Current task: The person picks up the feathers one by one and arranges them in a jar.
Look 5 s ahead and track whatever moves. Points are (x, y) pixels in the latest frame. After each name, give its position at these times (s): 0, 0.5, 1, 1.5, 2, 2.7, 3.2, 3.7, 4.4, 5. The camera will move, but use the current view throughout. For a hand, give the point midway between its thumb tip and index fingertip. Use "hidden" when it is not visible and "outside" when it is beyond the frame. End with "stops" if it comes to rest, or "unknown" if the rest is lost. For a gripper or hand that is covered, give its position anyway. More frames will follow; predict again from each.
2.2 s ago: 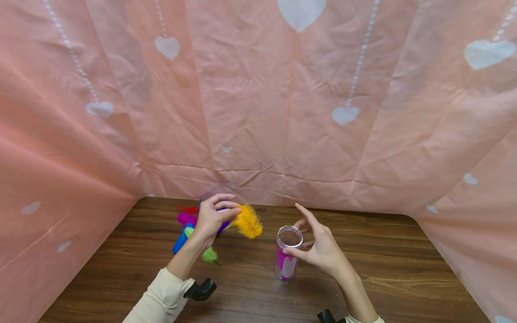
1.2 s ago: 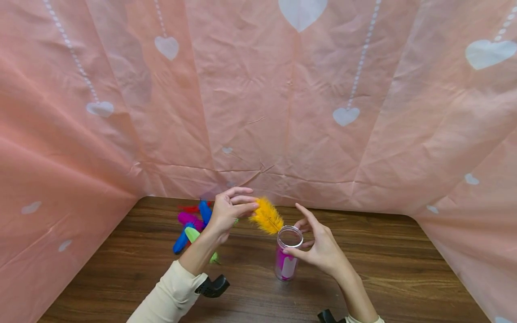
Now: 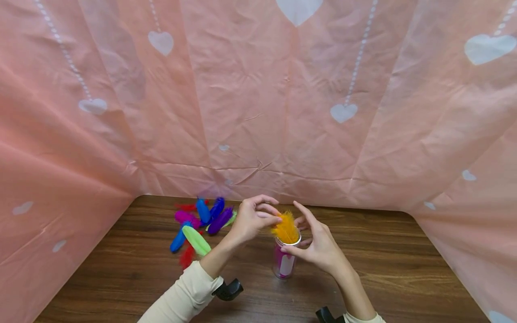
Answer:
fluffy orange feather: (285, 229) (289, 234) (289, 238) (285, 241) (280, 256) stops
left hand: (285, 212) (294, 223) (296, 226) (298, 228) (297, 225) (266, 220) (245, 217) (233, 212) (221, 214) (216, 214)

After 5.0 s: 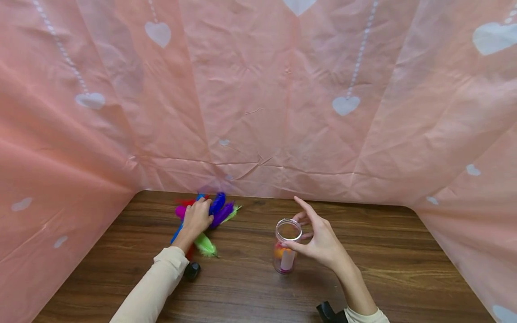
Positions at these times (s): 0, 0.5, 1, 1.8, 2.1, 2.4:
left hand: (217, 211) (212, 211) (206, 208) (196, 201) (195, 198) (194, 194)

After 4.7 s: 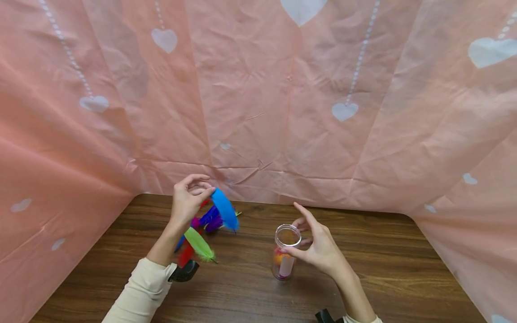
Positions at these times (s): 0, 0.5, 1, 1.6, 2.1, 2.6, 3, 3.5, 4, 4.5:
light blue feather: (225, 208) (235, 209) (247, 209) (262, 209) (273, 213) (283, 229) (286, 234) (285, 243) (280, 256) (280, 256)
left hand: (217, 184) (225, 184) (235, 182) (250, 182) (264, 187) (281, 207) (288, 214) (292, 224) (292, 224) (286, 222)

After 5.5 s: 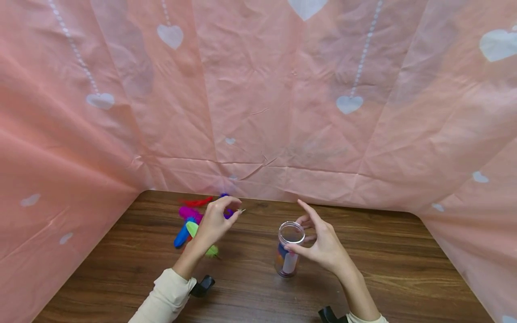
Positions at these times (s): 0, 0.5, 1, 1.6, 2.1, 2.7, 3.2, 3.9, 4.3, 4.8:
left hand: (246, 209) (231, 212) (225, 220) (224, 223) (222, 222) (218, 217) (217, 211) (223, 205) (227, 202) (231, 200)

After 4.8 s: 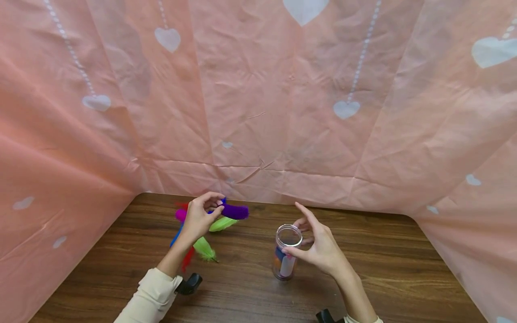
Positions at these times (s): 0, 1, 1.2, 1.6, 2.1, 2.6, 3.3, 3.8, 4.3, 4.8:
purple feather: (234, 212) (247, 213) (250, 212) (256, 208) (266, 210) (275, 219) (284, 230) (285, 235) (287, 239) (286, 246)
left hand: (229, 203) (237, 191) (237, 189) (242, 186) (253, 188) (268, 198) (282, 211) (290, 218) (294, 223) (298, 225)

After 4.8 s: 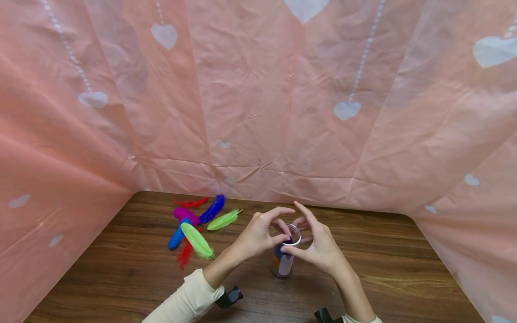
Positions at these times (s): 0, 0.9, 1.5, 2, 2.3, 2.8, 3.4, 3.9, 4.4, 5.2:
purple feather: (285, 246) (282, 256) stops
left hand: (297, 225) (288, 220) (266, 213) (237, 209) (224, 205) (214, 203) (198, 199) (186, 196) (180, 197) (185, 199)

